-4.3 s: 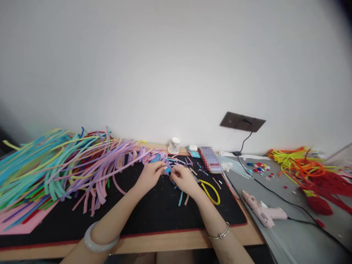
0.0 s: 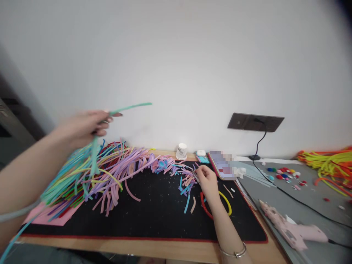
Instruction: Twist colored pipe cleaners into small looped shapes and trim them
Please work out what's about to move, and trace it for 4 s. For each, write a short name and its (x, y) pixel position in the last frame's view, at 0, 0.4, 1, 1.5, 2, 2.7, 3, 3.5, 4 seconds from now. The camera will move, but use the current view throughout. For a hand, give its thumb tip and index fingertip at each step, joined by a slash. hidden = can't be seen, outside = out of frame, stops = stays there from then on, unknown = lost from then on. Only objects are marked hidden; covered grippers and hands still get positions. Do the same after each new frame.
mint green pipe cleaners: (101, 123) (174, 185) (180, 190) (178, 195) (177, 198) (174, 204) (169, 205) (164, 204) (167, 208)
left hand: (110, 117)/(118, 119) (186, 175)/(182, 180) (187, 185)/(184, 194) (185, 190)/(182, 201) (186, 192)/(183, 201) (186, 190)/(182, 198) (183, 189)/(178, 199) (183, 192)/(179, 200) (184, 194)/(179, 204)
right hand: (195, 169)/(196, 176) (183, 174)/(187, 184) (186, 174)/(188, 181) (184, 175)/(188, 180) (182, 177)/(185, 180) (183, 175)/(187, 178) (182, 175)/(185, 176) (182, 177)/(180, 174) (185, 173)/(187, 178)

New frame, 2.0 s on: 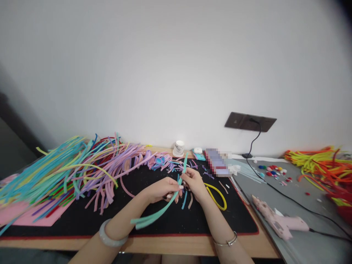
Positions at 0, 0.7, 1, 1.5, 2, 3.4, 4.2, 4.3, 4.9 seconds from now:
mint green pipe cleaners: (175, 194) (173, 200) (167, 202) (162, 201) (165, 204) (174, 193) (166, 173) (166, 173) (164, 174)
left hand: (184, 189)/(181, 197) (185, 186)/(181, 194) (182, 186)/(177, 195) (181, 189)/(177, 196) (183, 191)/(177, 201) (183, 184)/(181, 191) (170, 165)/(171, 171) (170, 165)/(171, 171) (167, 164)/(168, 171)
right hand: (180, 174)/(183, 177) (181, 171)/(185, 174) (180, 172)/(183, 173) (181, 173)/(178, 171) (183, 170)/(185, 175) (178, 177)/(181, 178) (173, 191)/(168, 193) (173, 192)/(168, 193) (178, 205)/(174, 199)

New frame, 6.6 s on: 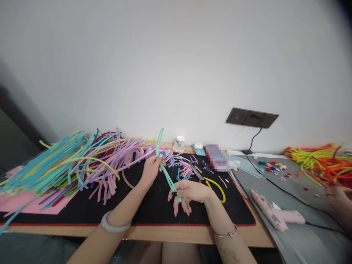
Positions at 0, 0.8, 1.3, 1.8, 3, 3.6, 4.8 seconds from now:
mint green pipe cleaners: (162, 166) (162, 166) (161, 165) (162, 165) (177, 173) (176, 172) (174, 176)
left hand: (163, 155)/(165, 160) (164, 155)/(166, 161) (164, 155)/(165, 161) (165, 155)/(166, 161) (177, 168)/(177, 168) (171, 164)/(173, 160) (171, 159)/(168, 165)
right hand: (174, 195)/(170, 200) (174, 202)/(172, 206) (174, 201)/(174, 201) (174, 197)/(175, 196) (181, 169)/(181, 169) (180, 176)/(177, 170) (183, 169)/(175, 170)

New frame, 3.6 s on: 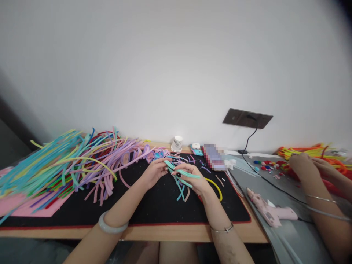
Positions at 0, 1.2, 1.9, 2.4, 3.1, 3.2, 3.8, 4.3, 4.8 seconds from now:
mint green pipe cleaners: (175, 172) (172, 176) (177, 175) (179, 163) (175, 161) (175, 162) (177, 162) (182, 165) (184, 168)
left hand: (169, 164)/(172, 160) (169, 159)/(166, 165) (171, 158)/(167, 173) (173, 165)/(173, 162) (172, 161)/(170, 165) (172, 161)/(170, 164) (169, 161)/(168, 163) (176, 169)/(173, 170) (179, 179)/(174, 184)
right hand: (178, 176)/(175, 170) (182, 169)/(174, 170) (174, 183)/(169, 185) (181, 173)/(177, 167) (181, 165)/(176, 167) (180, 165)/(176, 166) (183, 165)/(181, 167) (187, 163)/(185, 163) (186, 166)/(183, 168)

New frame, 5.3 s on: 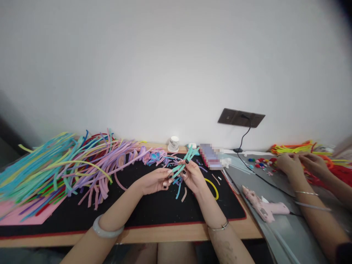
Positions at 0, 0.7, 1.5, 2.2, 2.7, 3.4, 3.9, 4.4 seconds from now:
mint green pipe cleaners: (181, 166) (181, 162) (159, 162) (165, 177) (170, 167) (168, 176) (176, 170) (176, 171)
left hand: (174, 172)/(171, 178) (171, 166)/(169, 171) (155, 147)/(156, 149) (169, 159)/(170, 160) (161, 154)/(164, 159) (172, 161)/(172, 170) (179, 172)/(174, 180) (179, 173)/(172, 180)
right hand: (184, 163)/(183, 163) (188, 159)/(190, 156) (178, 164)/(178, 164) (163, 177)/(162, 180) (168, 174)/(170, 177) (165, 176)/(165, 183) (176, 165)/(173, 166) (174, 166)/(172, 169)

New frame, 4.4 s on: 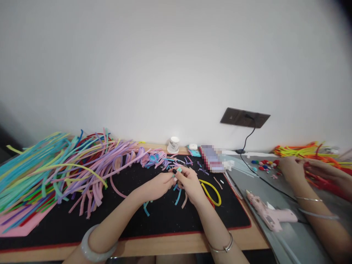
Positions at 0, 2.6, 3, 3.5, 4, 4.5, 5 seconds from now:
mint green pipe cleaners: (177, 176) (153, 180) (156, 173) (159, 174) (162, 177) (173, 176) (175, 177)
long purple pipe cleaner: hidden (129, 129) (200, 196) (197, 207) (201, 212) (191, 215) (188, 212)
left hand: (179, 178)/(172, 186) (162, 159)/(163, 166) (162, 158)/(166, 160) (165, 162)/(168, 158) (170, 166)/(172, 163) (177, 176)/(174, 182) (179, 179)/(174, 186)
right hand: (174, 170)/(172, 173) (123, 115)/(112, 112) (182, 140)/(178, 149) (176, 163)/(176, 171) (177, 165)/(177, 173) (174, 166)/(175, 168) (176, 168)/(177, 170)

